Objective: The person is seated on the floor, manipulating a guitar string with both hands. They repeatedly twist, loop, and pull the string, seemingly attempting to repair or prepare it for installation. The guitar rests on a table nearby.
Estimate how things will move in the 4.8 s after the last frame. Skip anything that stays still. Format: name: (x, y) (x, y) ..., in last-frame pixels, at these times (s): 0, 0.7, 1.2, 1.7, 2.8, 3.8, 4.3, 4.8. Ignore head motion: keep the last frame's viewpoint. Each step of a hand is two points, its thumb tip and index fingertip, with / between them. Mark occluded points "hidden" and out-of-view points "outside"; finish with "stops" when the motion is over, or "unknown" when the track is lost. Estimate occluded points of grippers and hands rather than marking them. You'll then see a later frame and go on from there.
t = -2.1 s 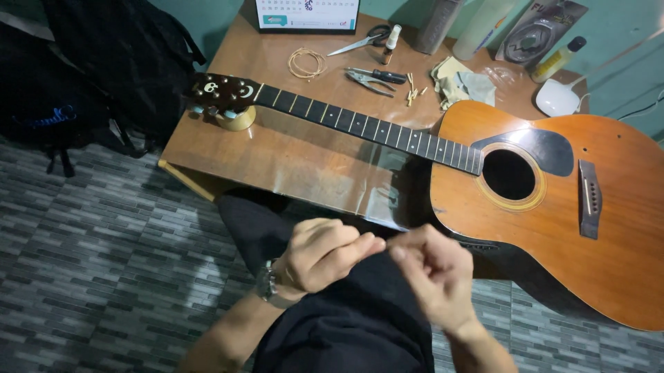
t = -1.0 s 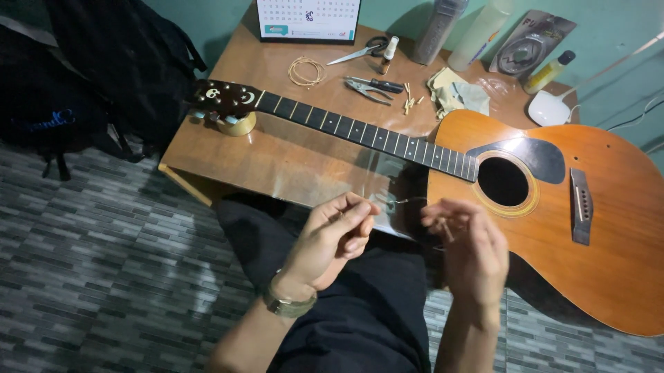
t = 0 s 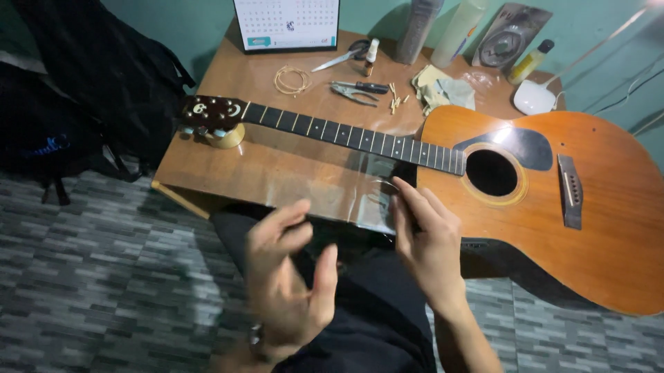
thin silver guitar string: (382, 184) (378, 213) (363, 263) (386, 239) (382, 229) (386, 226) (393, 232) (398, 233)
left hand: (328, 248)/(306, 233) (383, 238)/(389, 239) (320, 209)/(345, 183) (362, 235)/(386, 231) (354, 220)/(366, 232) (371, 224)/(378, 217) (370, 222)/(368, 240) (379, 228)/(387, 227)
right hand: (396, 200)/(393, 181) (397, 205)/(385, 201) (390, 269)/(377, 265) (362, 250)/(366, 240) (380, 233)/(411, 187) (409, 225)/(399, 227) (431, 221)/(424, 225) (445, 221)/(439, 226)

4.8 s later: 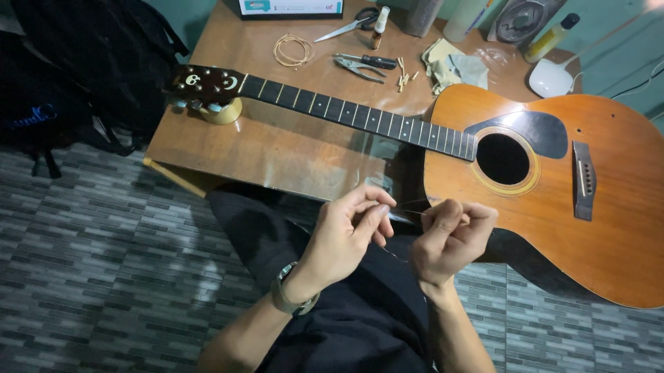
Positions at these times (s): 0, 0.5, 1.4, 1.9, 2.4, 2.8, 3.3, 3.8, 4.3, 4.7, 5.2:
thin silver guitar string: (405, 212) (410, 216) (397, 206) (393, 225) (395, 217) (400, 210) (389, 250) (404, 241) (400, 235) (404, 257) (419, 243)
left hand: (385, 207)/(394, 206) (400, 213)/(406, 203) (387, 202)/(395, 215) (387, 221)/(388, 240) (383, 209)/(373, 226) (388, 212)/(379, 227) (383, 233)/(385, 256) (400, 240)/(399, 245) (392, 236)/(385, 244) (394, 245)/(391, 256) (420, 245)/(413, 246)
right hand: (456, 201)/(448, 206) (441, 191)/(435, 197) (402, 211)/(398, 208) (403, 213)/(397, 215) (419, 238)/(404, 210) (418, 209)/(424, 203) (398, 255)/(395, 237) (415, 221)/(411, 205) (417, 239)/(412, 232) (417, 255)/(414, 246) (434, 241)/(423, 242)

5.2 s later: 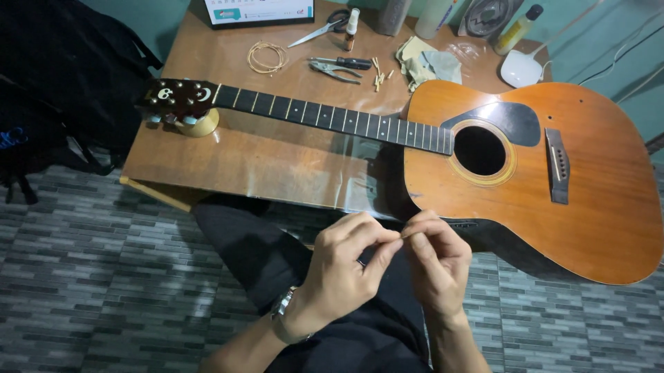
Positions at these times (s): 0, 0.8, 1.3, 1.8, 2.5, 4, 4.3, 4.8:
thin silver guitar string: (400, 238) (405, 228) (400, 245) (401, 231) (358, 208) (343, 187) (320, 215) (343, 200)
left hand: (400, 240)/(394, 242) (405, 240)/(397, 251) (385, 241)/(379, 251) (383, 225)/(378, 242) (271, 149)/(279, 155) (293, 188)/(286, 218) (275, 183)/(263, 218) (314, 204)/(349, 214)
right hand: (415, 235)/(405, 237) (415, 219)/(421, 211) (448, 238)/(420, 262) (420, 237)/(422, 232) (417, 215)/(415, 235) (361, 238)/(336, 204) (380, 263)/(382, 279) (339, 249)/(336, 218)

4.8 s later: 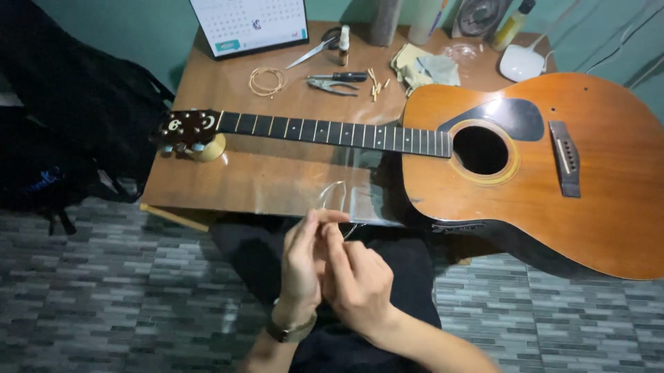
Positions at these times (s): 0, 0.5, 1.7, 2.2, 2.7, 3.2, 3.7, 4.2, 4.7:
thin silver guitar string: (338, 207) (334, 209) (366, 206) (372, 201) (370, 200) (372, 202) (370, 204) (366, 198) (370, 204)
left hand: (311, 213)/(346, 221) (285, 205)/(286, 239) (343, 221)/(348, 197) (368, 207)/(375, 210) (348, 190)/(358, 199) (359, 196)/(364, 201) (362, 204)/(367, 207) (361, 196)/(369, 207) (358, 194)/(367, 203)
right hand: (334, 256)/(331, 226) (355, 248)/(353, 253) (389, 208)/(395, 210) (382, 201)/(382, 200) (389, 191)/(393, 187) (381, 211)/(377, 216) (383, 216)/(377, 189) (374, 201)/(370, 195) (400, 179)/(394, 175)

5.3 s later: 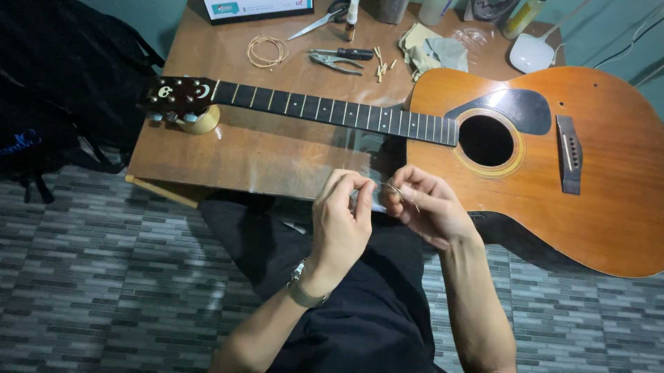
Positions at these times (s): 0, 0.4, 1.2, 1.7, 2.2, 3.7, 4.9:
thin silver guitar string: (384, 186) (379, 186) (377, 185) (375, 192) (362, 186) (362, 184) (368, 195)
left hand: (370, 182)/(373, 191) (364, 182)/(366, 191) (364, 183)/(370, 191) (354, 179)/(363, 187) (317, 182)/(326, 197) (361, 200)/(382, 189) (343, 184)/(347, 175)
right hand: (401, 192)/(394, 184) (383, 199)/(392, 174) (395, 191)/(389, 189) (441, 165)/(442, 163) (438, 220)/(489, 199) (388, 203)/(377, 204) (393, 205)/(384, 196)

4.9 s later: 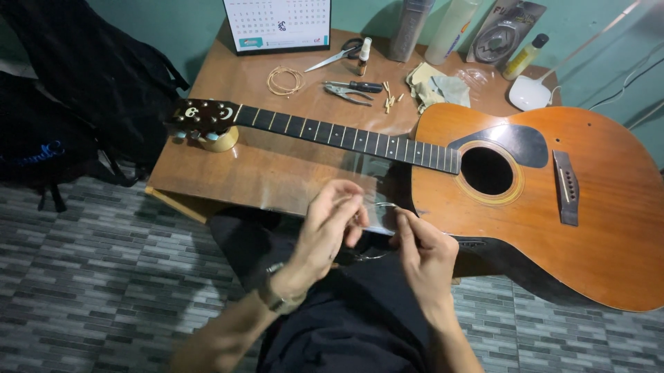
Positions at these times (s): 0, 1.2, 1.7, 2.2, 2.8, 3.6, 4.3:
thin silver guitar string: (380, 207) (382, 214) (383, 222) (383, 216) (378, 233) (383, 238) (385, 273)
left hand: (357, 196)/(360, 188) (373, 204)/(374, 224) (359, 206)/(386, 219) (365, 213)/(376, 195) (379, 214)/(372, 250) (373, 226)/(379, 201) (379, 255)/(384, 253)
right hand: (403, 218)/(394, 210) (392, 221)/(385, 213) (402, 212)/(392, 214) (402, 217)/(393, 226) (385, 225)/(385, 237) (401, 226)/(399, 244) (394, 247)/(402, 264)

